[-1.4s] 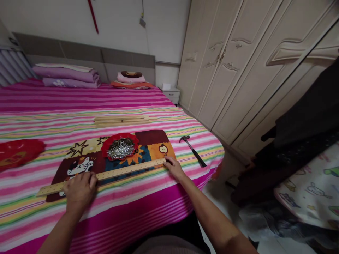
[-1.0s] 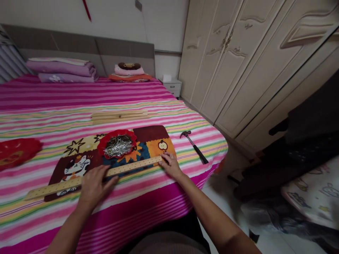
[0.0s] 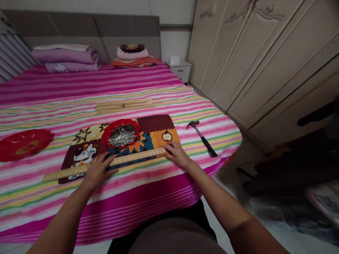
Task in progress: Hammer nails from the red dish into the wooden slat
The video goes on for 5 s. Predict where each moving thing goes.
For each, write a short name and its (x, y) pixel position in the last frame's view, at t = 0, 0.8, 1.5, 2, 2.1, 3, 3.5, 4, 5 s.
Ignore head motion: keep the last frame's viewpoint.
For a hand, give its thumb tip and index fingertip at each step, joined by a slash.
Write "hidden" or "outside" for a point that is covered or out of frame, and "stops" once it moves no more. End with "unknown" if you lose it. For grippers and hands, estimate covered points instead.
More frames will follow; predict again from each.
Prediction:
left hand: (115, 168)/(116, 156) (116, 166)/(116, 156) (116, 162)/(119, 157) (117, 162)/(119, 157) (117, 163)/(119, 158) (117, 166)/(119, 160) (118, 166)/(120, 160) (116, 160)/(117, 156) (114, 131)/(112, 131)
right hand: (165, 155)/(161, 147) (174, 156)/(173, 148) (181, 143)/(181, 144) unknown

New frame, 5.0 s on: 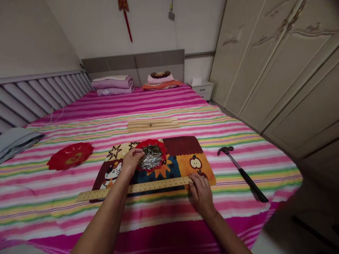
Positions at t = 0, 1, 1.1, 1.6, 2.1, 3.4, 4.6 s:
claw hammer with black handle: (240, 170) (240, 170) (240, 170) (240, 170) (240, 170) (238, 210) (228, 218)
small steel nail: hidden (135, 157) (137, 162) (173, 202) (182, 192) (193, 175) (193, 177)
left hand: (146, 152)/(142, 152) (133, 157)/(129, 157) (135, 161)/(130, 161) (173, 207)/(169, 208) (183, 197)/(181, 195) (194, 173)/(194, 174) (176, 169)/(178, 166)
right hand: (192, 182)/(188, 176) (191, 182)/(188, 176) (192, 182)/(188, 176) (176, 200)/(175, 206) (222, 181)/(219, 178) (235, 210)/(230, 208) (224, 211)/(225, 202)

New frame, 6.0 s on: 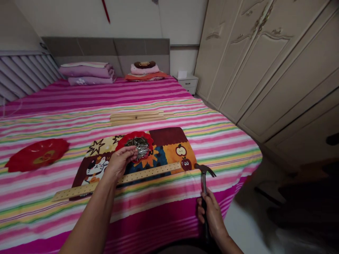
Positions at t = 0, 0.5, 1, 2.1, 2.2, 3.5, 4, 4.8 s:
claw hammer with black handle: (204, 196) (206, 196) (207, 193) (203, 187) (203, 186) (203, 194) stops
small steel nail: (136, 149) (168, 160) (179, 164) stops
small steel nail: hidden hidden hidden hidden hidden (138, 140) (174, 161) (175, 163)
left hand: (137, 151)/(135, 148) (170, 161)/(167, 160) (179, 163)/(178, 164) (178, 165)/(178, 169) (177, 165)/(178, 168) (139, 141)/(139, 141) (174, 162)/(173, 161) (174, 162)/(176, 163)
right hand: (202, 191)/(202, 188) (203, 191)/(202, 188) (203, 191)/(203, 186) (203, 193)/(196, 177) (204, 192)/(199, 178) (203, 190)/(201, 187) stops

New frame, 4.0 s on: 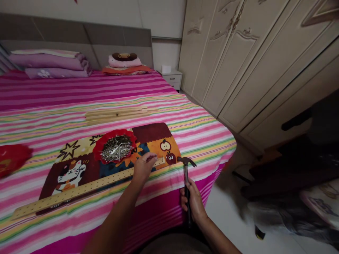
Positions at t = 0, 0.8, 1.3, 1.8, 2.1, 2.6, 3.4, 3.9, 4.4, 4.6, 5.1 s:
claw hammer with black handle: (187, 185) (186, 185) (178, 170) (190, 178) (187, 183) stops
small steel nail: hidden hidden hidden hidden hidden hidden (118, 147) (156, 160) (158, 161) stops
left hand: (157, 158)/(157, 157) (158, 158)/(160, 159) (158, 159)/(159, 161) (157, 160)/(160, 160) (133, 152)/(136, 150) (121, 150)/(122, 151) (117, 148)/(117, 147) (156, 161)/(156, 161) (158, 161)/(158, 162) (157, 161)/(158, 162) (158, 162)/(159, 164)
right hand: (186, 182)/(186, 179) (186, 182)/(185, 177) (178, 177)/(173, 161) (188, 177)/(188, 169) (186, 180)/(186, 179) (187, 182)/(187, 180) (186, 180)/(186, 179) (187, 180)/(186, 178) (187, 180)/(186, 176) (188, 179)/(186, 176) (187, 185)/(185, 174)

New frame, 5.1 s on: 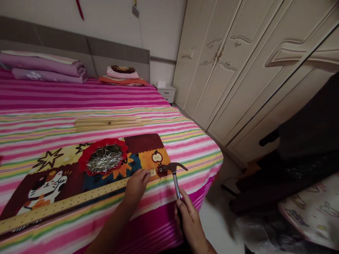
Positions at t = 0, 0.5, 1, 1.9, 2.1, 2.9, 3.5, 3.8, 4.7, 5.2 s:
claw hammer with black handle: (179, 198) (171, 194) (177, 196) (177, 196) (177, 195) (178, 195) (177, 196) (171, 187) (178, 188) (176, 191)
small steel nail: hidden hidden hidden (103, 158) (104, 156) (144, 170) (146, 173) (146, 173) (150, 174) (150, 174)
left hand: (149, 174)/(150, 176) (149, 175)/(150, 178) (148, 176)/(150, 177) (103, 157)/(104, 157) (106, 157)/(104, 155) (143, 170)/(143, 169) (144, 172)/(146, 174) (144, 172)/(146, 175) (143, 175)/(146, 175) (105, 168)/(109, 166)
right hand: (177, 199)/(176, 188) (171, 200)/(166, 183) (176, 190)/(176, 188) (176, 192)/(177, 189) (176, 191)/(177, 190) (178, 190)/(178, 188) (177, 191)/(176, 186) (170, 191)/(168, 179) (175, 188)/(176, 184) (175, 190)/(175, 188)

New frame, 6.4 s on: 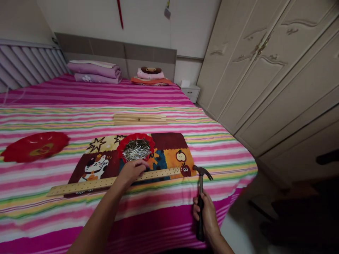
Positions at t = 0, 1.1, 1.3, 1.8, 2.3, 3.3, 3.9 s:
claw hammer with black handle: (201, 196) (201, 196) (201, 196) (201, 196) (201, 196) (193, 188) (202, 191)
small steel nail: (147, 166) (170, 168) (170, 168) (172, 170) stops
left hand: (146, 167)/(147, 167) (167, 169)/(170, 168) (168, 168)/(171, 168) (172, 170)/(172, 169) (171, 170)/(172, 171) (170, 172)/(171, 175) (169, 173)/(171, 175)
right hand: (200, 191)/(200, 190) (202, 190)/(201, 190) (202, 191)/(201, 190) (202, 190)/(201, 189) (202, 190)/(201, 189) (196, 196)/(188, 179) (201, 185)/(200, 182)

